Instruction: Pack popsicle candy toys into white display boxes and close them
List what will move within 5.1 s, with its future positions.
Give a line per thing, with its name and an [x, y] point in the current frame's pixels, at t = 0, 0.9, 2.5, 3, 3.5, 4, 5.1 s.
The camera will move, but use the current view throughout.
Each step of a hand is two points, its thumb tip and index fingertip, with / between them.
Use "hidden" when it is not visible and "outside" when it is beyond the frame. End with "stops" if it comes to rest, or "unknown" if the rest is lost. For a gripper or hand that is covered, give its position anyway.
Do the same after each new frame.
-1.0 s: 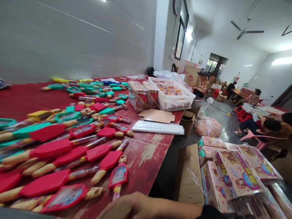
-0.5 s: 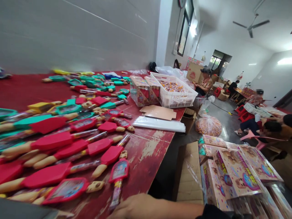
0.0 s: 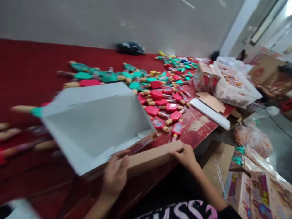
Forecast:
white display box: [98, 125] [98, 125] hidden hidden [88, 128] [99, 139] [135, 124]
brown cardboard insert: [151, 158] [130, 175] hidden hidden [123, 151] [103, 175] [103, 175]
red popsicle candy toy: [177, 130] [177, 130] [177, 130] [177, 130] [177, 130] [175, 131] [132, 152]
left hand: [124, 159]/[126, 157] [113, 175]/[90, 162] unknown

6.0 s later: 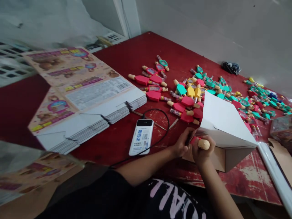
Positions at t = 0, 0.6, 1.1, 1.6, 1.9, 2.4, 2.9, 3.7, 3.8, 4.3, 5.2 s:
white display box: [221, 134] [226, 135] [230, 129] [237, 142] [239, 143] [199, 126] [214, 130] [235, 127] [233, 127] [240, 135] [229, 139]
red popsicle candy toy: [198, 142] [199, 139] [198, 140] [210, 145] [195, 138] [174, 127] hidden hidden hidden [212, 122] [212, 128]
red popsicle candy toy: hidden [267, 155] [273, 163] [218, 171] [220, 155] [183, 140] [191, 134] [208, 134] [209, 136] [210, 130] [209, 134]
red popsicle candy toy: hidden hidden hidden hidden hidden [243, 135] [268, 169] [217, 147] [216, 149] [208, 139] [205, 142]
left hand: [189, 151]/[197, 132] [208, 132]/[201, 127] [208, 133]/[198, 137] [221, 140]/[212, 143] [221, 141]/[212, 143] [180, 118]/[176, 114] [201, 135]/[201, 136] [217, 139]/[217, 137] [217, 137]/[217, 137] [218, 121]/[220, 125] [203, 98]/[195, 91]
right hand: [198, 140]/[203, 139] [273, 162]/[264, 150] [273, 161]/[267, 160] [223, 171]/[231, 179] [217, 150]/[221, 152] [253, 140]/[253, 137] [281, 170]/[275, 172] [216, 139]/[217, 145] [213, 140]/[215, 144] [210, 145]/[218, 132] [202, 152]/[214, 145]

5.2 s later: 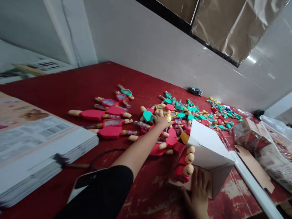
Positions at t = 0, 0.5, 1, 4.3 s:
white display box: [205, 158] [206, 159] [204, 159] [212, 154]
green popsicle candy toy: [147, 115] [150, 119] [153, 124] [227, 188]
left hand: [174, 122]/[166, 116] [159, 124]/[150, 113] [152, 114]/[148, 109] unknown
right hand: [182, 187]/[194, 171] [182, 186]/[194, 170] [181, 185]/[193, 170] [237, 193]/[226, 190]

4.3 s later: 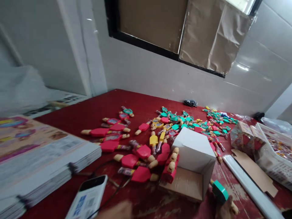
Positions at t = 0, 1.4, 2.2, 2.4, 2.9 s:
green popsicle candy toy: [220, 192] [216, 177] stops
yellow popsicle candy toy: [162, 137] hidden [189, 165] [185, 162] [184, 162]
yellow popsicle candy toy: [154, 141] hidden [170, 161] [163, 165] [203, 183]
right hand: [229, 196]/[220, 195] [224, 205]/[217, 170] [189, 158]/[190, 162] [182, 158]/[185, 157] [196, 180]/[202, 174]

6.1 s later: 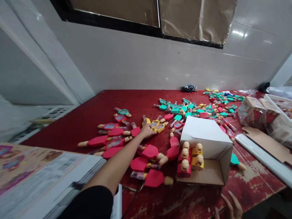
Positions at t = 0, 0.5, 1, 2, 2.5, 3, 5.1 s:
green popsicle candy toy: [235, 160] [235, 160] [235, 160] [235, 160] [236, 161] [275, 199] [210, 158]
yellow popsicle candy toy: [160, 127] [148, 124] outside [206, 177] [199, 173] stops
yellow popsicle candy toy: [154, 125] [141, 117] [198, 163] [160, 152] [165, 149] stops
left hand: [157, 130]/[152, 127] [150, 128]/[142, 131] outside/[180, 211] [165, 169]/[158, 159] [181, 177]/[180, 162] [202, 174]/[203, 164] [178, 120]/[178, 109]

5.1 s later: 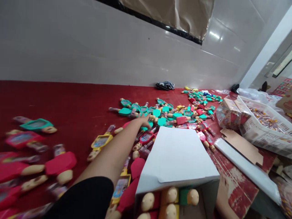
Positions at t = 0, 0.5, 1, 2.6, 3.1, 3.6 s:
left hand: [149, 129]/[150, 114] [146, 135]/[143, 130] [142, 137]/[139, 135] unknown
right hand: [211, 181]/[213, 170] [212, 181]/[212, 172] [210, 177]/[214, 167] [209, 175]/[214, 165] [210, 175]/[215, 167] [248, 207]/[244, 187]

